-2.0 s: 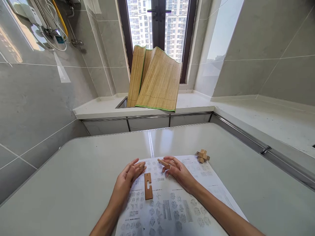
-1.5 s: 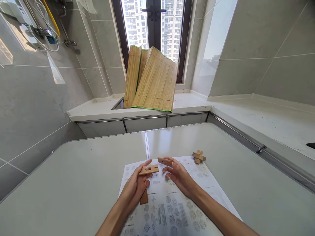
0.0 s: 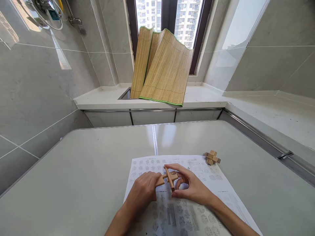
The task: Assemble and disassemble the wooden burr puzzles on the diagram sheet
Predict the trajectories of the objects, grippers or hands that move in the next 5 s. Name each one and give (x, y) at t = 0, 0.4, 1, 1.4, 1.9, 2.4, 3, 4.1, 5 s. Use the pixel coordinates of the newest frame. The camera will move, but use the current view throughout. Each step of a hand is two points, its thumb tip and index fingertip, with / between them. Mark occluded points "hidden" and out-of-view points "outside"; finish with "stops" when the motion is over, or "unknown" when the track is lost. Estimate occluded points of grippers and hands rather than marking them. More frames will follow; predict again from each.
brown slotted wooden slat with a mark: (167, 179) (171, 181) (173, 182) (172, 182) (152, 161) (157, 166) (154, 164) (163, 166) (167, 171)
brown notched wooden slat: (169, 178) (168, 184) (167, 184) (168, 184) (149, 166) (154, 170) (152, 167) (156, 167) (159, 180)
brown notched wooden slat: (152, 190) (152, 190) (152, 190) (152, 190) (152, 190) (160, 188) (172, 181) (165, 178) (165, 177)
left hand: (157, 184)/(162, 180) (159, 184)/(163, 188) (163, 186)/(163, 190) (160, 185)/(164, 188) (146, 170)/(150, 164) (148, 175)/(154, 168) (147, 171)/(152, 167) (153, 176)/(157, 180) (155, 181)/(159, 186)
right hand: (171, 196)/(166, 167) (169, 204)/(163, 171) (170, 205)/(164, 170) (171, 205)/(166, 168) (162, 206)/(153, 191) (166, 196)/(161, 186) (173, 175)/(172, 180) (172, 183)/(166, 169) (172, 180)/(177, 179)

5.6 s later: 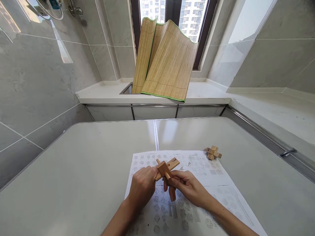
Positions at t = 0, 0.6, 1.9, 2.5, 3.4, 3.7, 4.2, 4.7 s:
brown slotted wooden slat with a mark: (168, 167) (169, 167) (193, 147) (201, 147) stops
brown notched wooden slat: (159, 163) (160, 164) (192, 147) (200, 147) stops
brown notched wooden slat: (165, 172) (167, 171) (193, 147) (199, 147) stops
left hand: (153, 174)/(158, 180) (156, 175)/(161, 181) (161, 171)/(161, 171) (161, 172)/(161, 176) (146, 159)/(145, 164) stops
right hand: (169, 179)/(164, 187) (170, 176)/(167, 188) (192, 151)/(190, 152) (189, 150)/(190, 153) (176, 160)/(175, 165) (176, 160)/(177, 166) (177, 161)/(177, 166) (179, 162)/(179, 166)

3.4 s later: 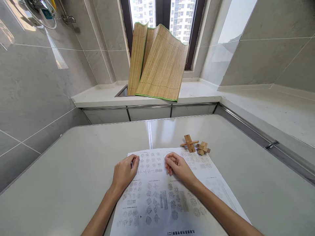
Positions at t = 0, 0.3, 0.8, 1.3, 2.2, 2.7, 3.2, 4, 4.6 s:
pale notched wooden block: (203, 149) (203, 149) (203, 149) (203, 149) (203, 149) (203, 149) (200, 148) (205, 146) (190, 151)
pale notched wooden block: (203, 149) (203, 149) (203, 149) (203, 149) (203, 149) (203, 149) (201, 148) (205, 146) (191, 151)
pale notched wooden block with a mark: (203, 147) (203, 147) (203, 147) (203, 147) (203, 147) (203, 147) (203, 147) (204, 146) (188, 151)
left hand: (139, 158)/(138, 163) (138, 158)/(138, 163) (137, 158)/(138, 164) (138, 159)/(138, 165) (138, 158)/(138, 164) (138, 158)/(138, 164) (138, 158)/(138, 165) (138, 159)/(138, 164) (152, 164)/(153, 170)
right hand: (165, 157)/(166, 162) (165, 157)/(167, 162) (166, 158)/(168, 163) (168, 158)/(169, 163) (168, 156)/(169, 161) (171, 152)/(172, 157) (202, 139)/(200, 143) (206, 139)/(208, 138) (192, 141)/(190, 138)

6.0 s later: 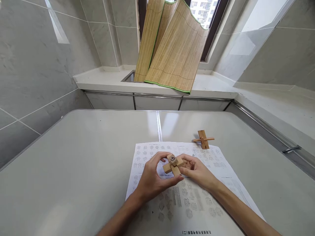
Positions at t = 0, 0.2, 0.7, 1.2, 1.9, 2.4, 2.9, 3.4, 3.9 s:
pale notched wooden block: (174, 167) (172, 165) (171, 165) (170, 165) (147, 150) (136, 154) stops
pale notched wooden block: (172, 166) (171, 165) (170, 164) (169, 164) (168, 160) (168, 158) (166, 159) (161, 157) (162, 162)
left hand: (183, 178)/(175, 160) (180, 176)/(172, 159) (178, 175)/(171, 159) (177, 175)/(170, 160) (152, 154)/(146, 144) (166, 163)/(166, 158) (166, 161)/(166, 161) (160, 159)/(157, 162) (166, 168)/(161, 155)
right hand: (176, 168)/(174, 165) (175, 167)/(174, 164) (177, 165)/(172, 161) (177, 166)/(173, 161) (178, 162)/(174, 157) (177, 161)/(175, 156) (176, 169)/(172, 169) (173, 166)/(175, 168) (180, 164)/(185, 166)

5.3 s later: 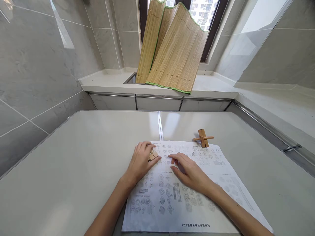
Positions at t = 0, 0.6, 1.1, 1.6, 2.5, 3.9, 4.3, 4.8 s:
pale notched wooden block: (152, 156) (142, 150) stops
pale notched wooden block with a mark: (155, 154) (145, 147) stops
left hand: (159, 157)/(157, 148) (168, 165)/(173, 161) (171, 170)/(175, 172) stops
right hand: (175, 167)/(168, 159) (175, 167)/(169, 165) (176, 167)/(168, 166) (176, 168)/(168, 167) (176, 165)/(170, 164) stops

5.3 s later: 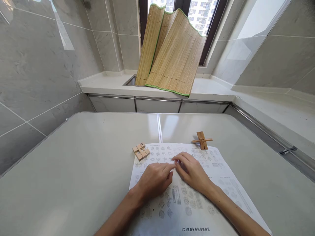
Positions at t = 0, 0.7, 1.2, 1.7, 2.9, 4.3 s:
brown slotted wooden slat with a mark: (202, 140) (201, 139) (194, 142) (178, 162) (171, 164) (180, 162)
brown notched wooden slat: (202, 141) (199, 142) (192, 143) (174, 164) (168, 164) (178, 162)
brown notched wooden slat: (202, 142) (202, 142) (194, 143) (183, 162) (172, 161) (167, 158)
left hand: (170, 172)/(176, 171) (168, 172)/(174, 170) (168, 171)/(174, 169) (179, 181)/(168, 147) (179, 178)/(168, 147) (170, 160)/(172, 163)
right hand: (178, 163)/(173, 163) (198, 146)/(198, 138) (199, 142)/(197, 142) (187, 157)/(186, 154) (174, 166)/(171, 165) (182, 160)/(177, 156)

